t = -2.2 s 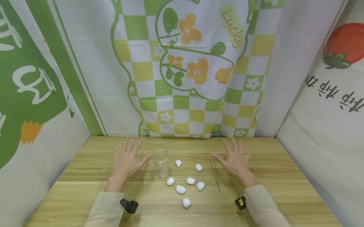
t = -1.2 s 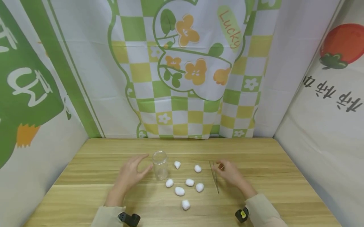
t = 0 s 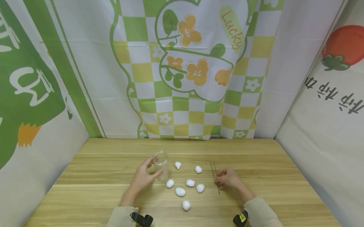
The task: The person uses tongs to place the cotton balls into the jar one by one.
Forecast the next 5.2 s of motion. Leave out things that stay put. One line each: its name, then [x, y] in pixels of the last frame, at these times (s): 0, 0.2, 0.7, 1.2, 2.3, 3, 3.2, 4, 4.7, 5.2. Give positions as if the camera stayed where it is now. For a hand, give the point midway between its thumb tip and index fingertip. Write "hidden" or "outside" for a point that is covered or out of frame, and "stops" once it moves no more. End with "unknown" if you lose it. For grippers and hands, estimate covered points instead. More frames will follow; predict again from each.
metal tongs: [215, 177] [215, 177] [215, 177] [216, 178] [216, 173] [213, 169] [213, 169] [213, 172] stops
right hand: [210, 176] [210, 177] [210, 178] [211, 179] [209, 172] [208, 169] [208, 169] [208, 170] stops

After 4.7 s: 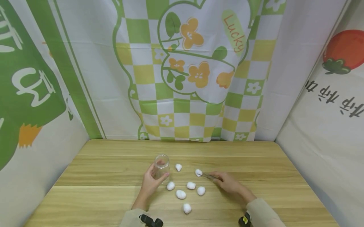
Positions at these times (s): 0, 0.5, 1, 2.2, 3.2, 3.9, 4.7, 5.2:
metal tongs: [211, 177] [211, 175] [211, 171] [201, 165] [190, 163] [183, 163] [179, 164] [178, 165]
white cotton ball: [198, 172] [198, 171] [199, 166] [188, 160] [176, 158] [169, 158] [165, 159] [164, 160]
right hand: [206, 175] [207, 173] [207, 170] [197, 164] [187, 163] [180, 162] [176, 163] [175, 164]

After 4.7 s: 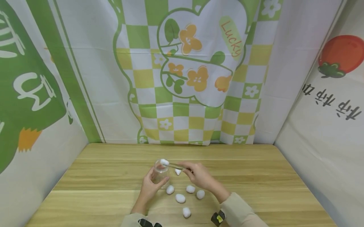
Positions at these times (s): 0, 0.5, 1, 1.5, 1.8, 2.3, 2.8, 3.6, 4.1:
metal tongs: [179, 167] [178, 168] [178, 168] [181, 168] [183, 168] [185, 167] [186, 169] [186, 172] [186, 172]
white cotton ball: [164, 162] [163, 163] [163, 168] [165, 178] stops
right hand: [175, 166] [174, 167] [175, 168] [177, 167] [178, 167] [180, 168] [182, 168] stops

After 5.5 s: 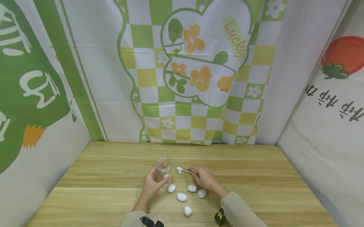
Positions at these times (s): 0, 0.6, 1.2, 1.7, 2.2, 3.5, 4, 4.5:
metal tongs: [188, 171] [188, 172] [189, 173] [191, 170] [191, 169] [189, 166] [189, 164] [188, 162]
white cotton ball: [179, 170] [179, 170] [179, 171] [180, 168] [181, 168] [178, 163] [176, 161] [175, 158]
right hand: [185, 170] [185, 171] [186, 172] [188, 170] [188, 169] [188, 166] [187, 163] [186, 162]

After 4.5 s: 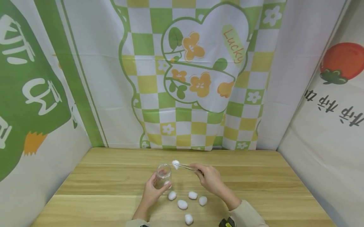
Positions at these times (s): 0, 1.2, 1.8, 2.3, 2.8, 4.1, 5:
metal tongs: [189, 168] [180, 169] [178, 171] [179, 171] [184, 170] [192, 181] [193, 188]
white cotton ball: [176, 164] [167, 166] [165, 169] [166, 183] stops
right hand: [186, 167] [179, 169] [177, 171] [178, 171] [181, 171] [188, 180] [190, 187]

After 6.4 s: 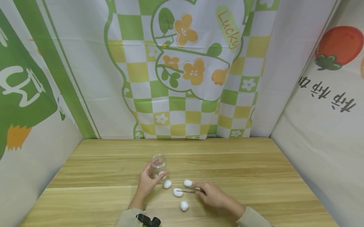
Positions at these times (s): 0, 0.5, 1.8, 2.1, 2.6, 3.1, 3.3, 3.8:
metal tongs: [190, 190] [189, 192] [189, 190] [189, 186] [189, 182] [190, 176] [190, 174] [188, 167]
white cotton ball: [178, 192] [177, 193] [177, 192] [177, 188] [177, 183] [178, 176] [177, 174] [176, 165]
right hand: [188, 188] [187, 191] [187, 187] [187, 186] [188, 181] [189, 175] [190, 173] [187, 166]

